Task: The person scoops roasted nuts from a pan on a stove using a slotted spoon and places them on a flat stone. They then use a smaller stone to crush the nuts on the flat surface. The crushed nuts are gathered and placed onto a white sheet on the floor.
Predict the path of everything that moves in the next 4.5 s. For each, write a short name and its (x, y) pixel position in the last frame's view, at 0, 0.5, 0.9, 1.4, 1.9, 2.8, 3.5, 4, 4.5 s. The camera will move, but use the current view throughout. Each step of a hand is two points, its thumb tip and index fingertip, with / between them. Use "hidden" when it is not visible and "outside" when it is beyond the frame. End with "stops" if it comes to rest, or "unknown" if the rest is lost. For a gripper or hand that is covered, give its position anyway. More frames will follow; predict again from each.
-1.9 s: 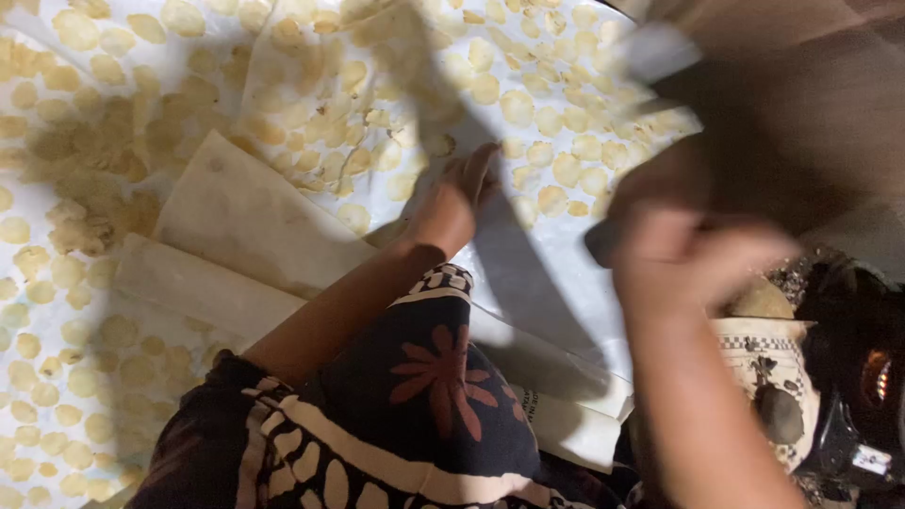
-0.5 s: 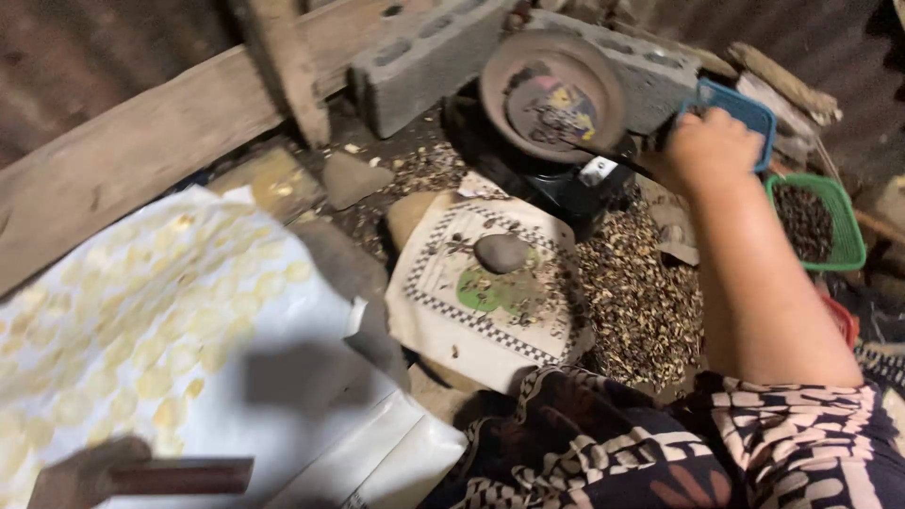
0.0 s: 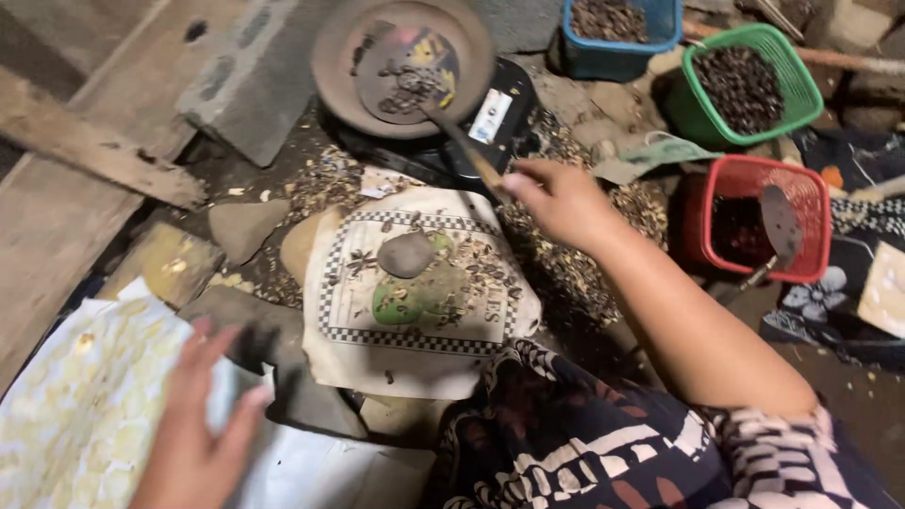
slotted spoon with yellow print: (441, 119) (429, 118) (411, 120) (335, 77) (309, 74) (295, 95) (290, 102) (295, 106) (343, 113)
plain metal skimmer with wooden handle: (768, 262) (751, 273) (787, 268) (518, 0) (435, 85) (428, 83) (431, 52) (446, 45) (535, 81)
left hand: (261, 394)/(235, 332) (435, 174)/(466, 190) (454, 175)/(438, 173) (350, 203)/(372, 195) (281, 171)/(323, 181) (254, 187)/(294, 197) (243, 187)/(285, 198) (245, 192)/(287, 203) (317, 194)/(346, 199)
right hand: (503, 178)/(514, 162) (662, 307)/(693, 319) (713, 346)/(734, 337) (564, 93)/(568, 53) (488, 111)/(480, 120) (481, 107)/(481, 111) (506, 128)/(494, 95) (504, 137)/(493, 96) (551, 153)/(553, 153)

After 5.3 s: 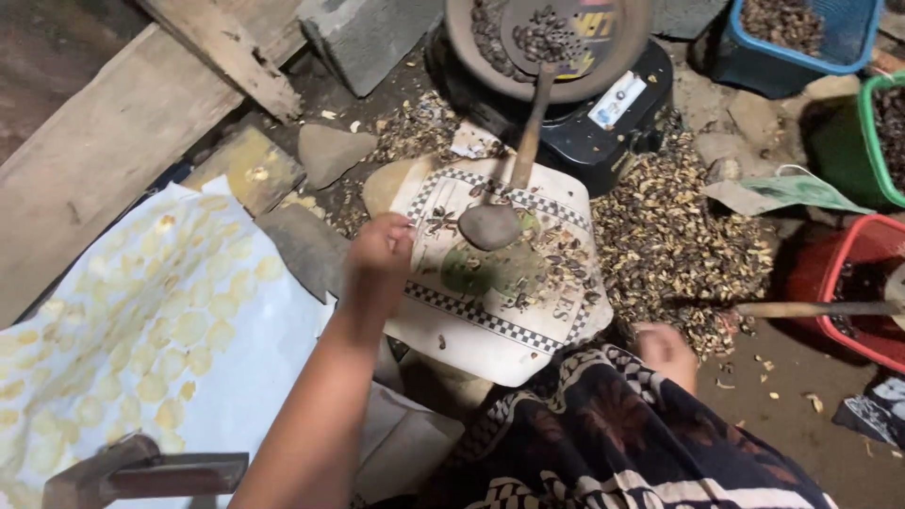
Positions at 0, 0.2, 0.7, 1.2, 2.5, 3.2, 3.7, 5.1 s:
slotted spoon with yellow print: (546, 79) (546, 79) (546, 79) (546, 79) (546, 79) (578, 39) (578, 64) (519, 117)
small round gray stone: (489, 226) (489, 226) (541, 231) (699, 206) (522, 289) (522, 289) (522, 289) (511, 280)
apple-print mat with checkered border: (492, 269) (488, 267) (494, 268) (572, 268) (488, 274) (499, 271) (486, 268) (481, 264)
left hand: (416, 232)/(411, 221) (417, 262)/(397, 241) (430, 250)/(390, 228) (575, 274)/(590, 250) (473, 292)/(458, 256) (412, 202)/(403, 220) (386, 202)/(390, 176) (459, 244)/(467, 240)
right hand: (636, 340)/(643, 348) (531, 299)/(532, 282) (529, 262)/(532, 207) (686, 212)/(713, 171) (601, 169)/(592, 169) (665, 112)/(648, 95) (674, 95)/(677, 94) (495, 319)/(482, 270)

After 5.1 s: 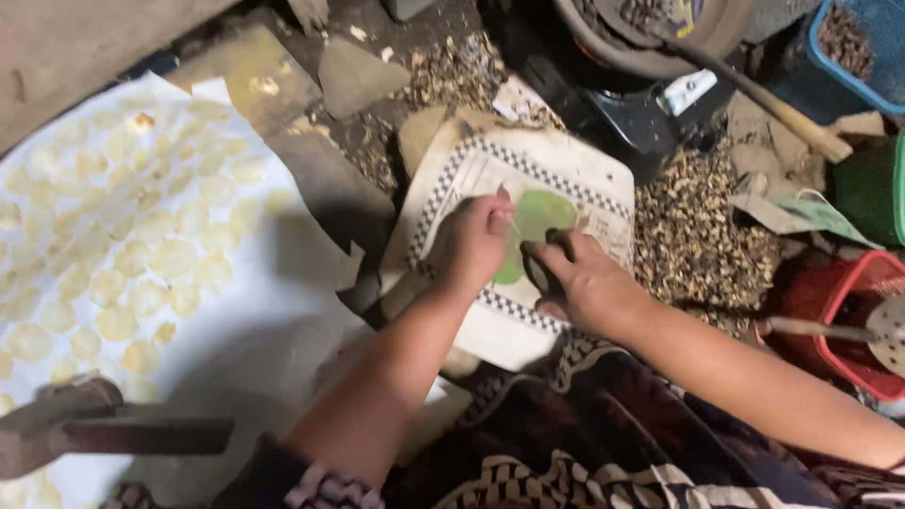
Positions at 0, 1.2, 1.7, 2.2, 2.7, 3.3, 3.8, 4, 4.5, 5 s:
small round gray stone: (549, 259) (546, 231) (525, 221) (526, 216) (511, 207) (539, 259) (553, 243) (537, 226) (552, 211) (572, 260)
left hand: (508, 212)/(515, 209) (504, 237)/(501, 228) (476, 256)/(478, 244) (476, 237)/(469, 201) (506, 252)/(469, 203) (520, 241)/(527, 220) (514, 214)/(515, 209) (502, 212)/(506, 198) (513, 233)/(499, 215) (478, 190)/(494, 182)
right hand: (541, 299)/(534, 245) (542, 258)/(547, 218) (520, 246)/(520, 205) (529, 243)/(527, 203) (514, 239)/(508, 203) (542, 289)/(547, 255) (553, 248)/(554, 242) (529, 245)/(541, 245) (549, 211)/(545, 202) (589, 145)/(564, 122)

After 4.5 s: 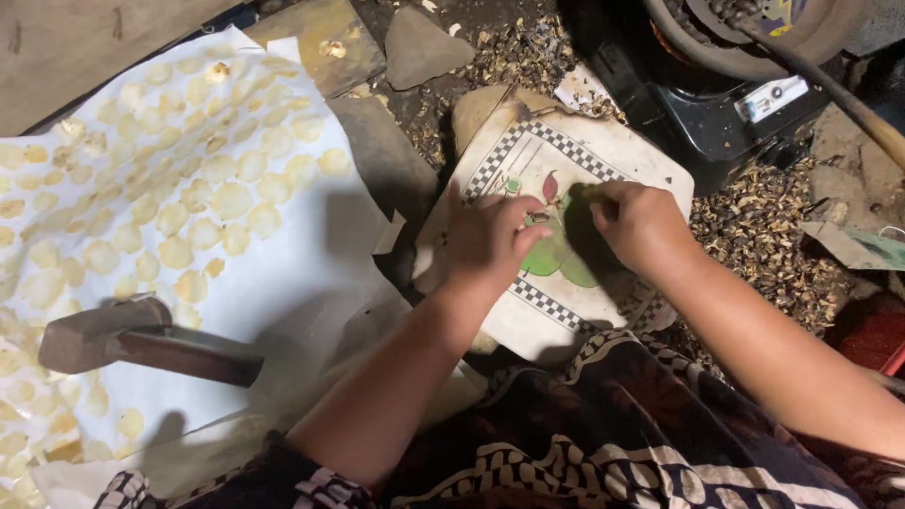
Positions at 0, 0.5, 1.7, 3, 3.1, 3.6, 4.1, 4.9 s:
metal hammer with dark handle: (139, 344) (139, 344) (90, 319) outside outside outside (11, 316) (285, 333)
small round gray stone: (594, 209) (624, 247) stops
left hand: (550, 226)/(539, 206) (520, 177)/(538, 171) (92, 309)/(89, 304) (76, 361)/(76, 360) (72, 365)/(75, 359) (22, 426)/(24, 414) (36, 419)/(36, 414) (161, 291)/(134, 248)
right hand: (592, 210)/(589, 200) (643, 141)/(619, 115) (93, 338)/(124, 312) outside outside (7, 368)/(29, 329) (47, 349)/(64, 312) (272, 357)/(299, 338)

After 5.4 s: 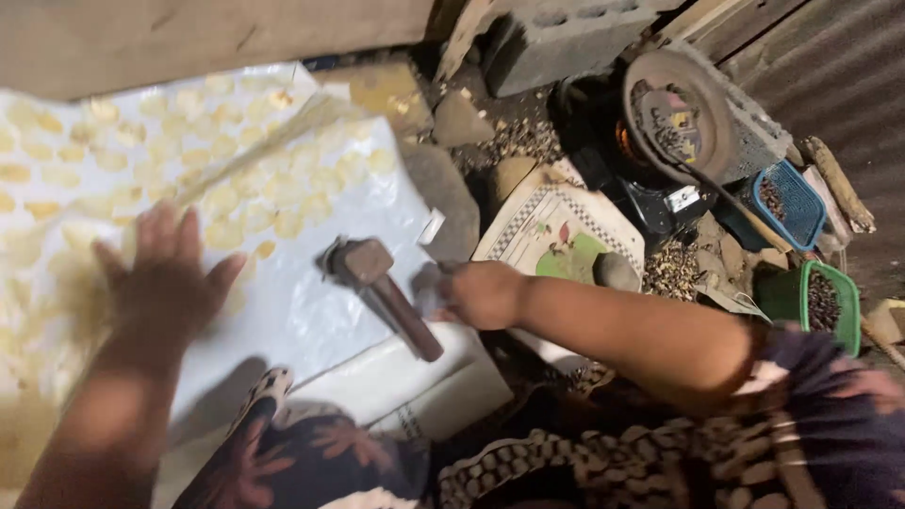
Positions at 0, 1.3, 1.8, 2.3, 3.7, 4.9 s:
slotted spoon with yellow print: (693, 170) (748, 162) (749, 161) (736, 161) (744, 152) (752, 150)
left hand: (242, 264)/(196, 213) (596, 278)/(595, 238) (597, 279)/(601, 259) (592, 275)/(595, 249) (584, 270)/(596, 250) (583, 271)/(589, 250)
right hand: (430, 313)/(433, 298) (784, 221)/(768, 206) (789, 220)/(773, 204) (778, 230)/(767, 214) (753, 212)/(754, 197) (753, 211)/(758, 193)

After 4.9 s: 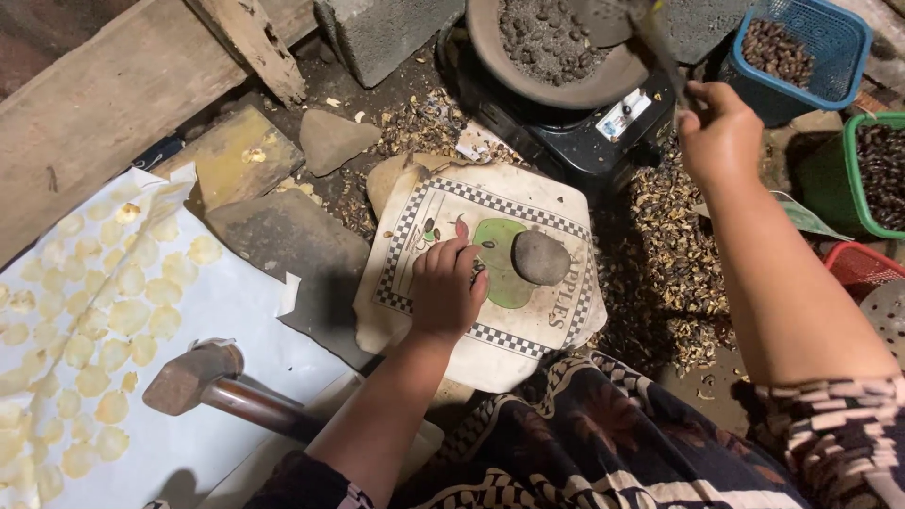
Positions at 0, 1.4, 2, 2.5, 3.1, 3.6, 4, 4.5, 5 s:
slotted spoon with yellow print: (651, 35) (637, 116) stops
small round gray stone: (540, 257) (554, 263) (531, 247) (491, 260) (497, 242) (494, 239) (491, 244) (486, 246) (478, 230)
left hand: (483, 274)/(478, 251) (509, 275)/(502, 256) (484, 263)/(482, 254) (470, 266)/(469, 250) (476, 266)/(470, 247) (463, 259)/(460, 247) (470, 261)/(467, 246) (461, 257)/(457, 246) (445, 263)/(446, 246)
right hand: (688, 115)/(688, 86) (547, 278)/(557, 248) (522, 266)/(533, 239) (492, 274)/(493, 236) (487, 266)/(493, 231) (491, 263)/(494, 233) (484, 266)/(489, 230) (487, 267)/(490, 236) (470, 254)/(478, 221)

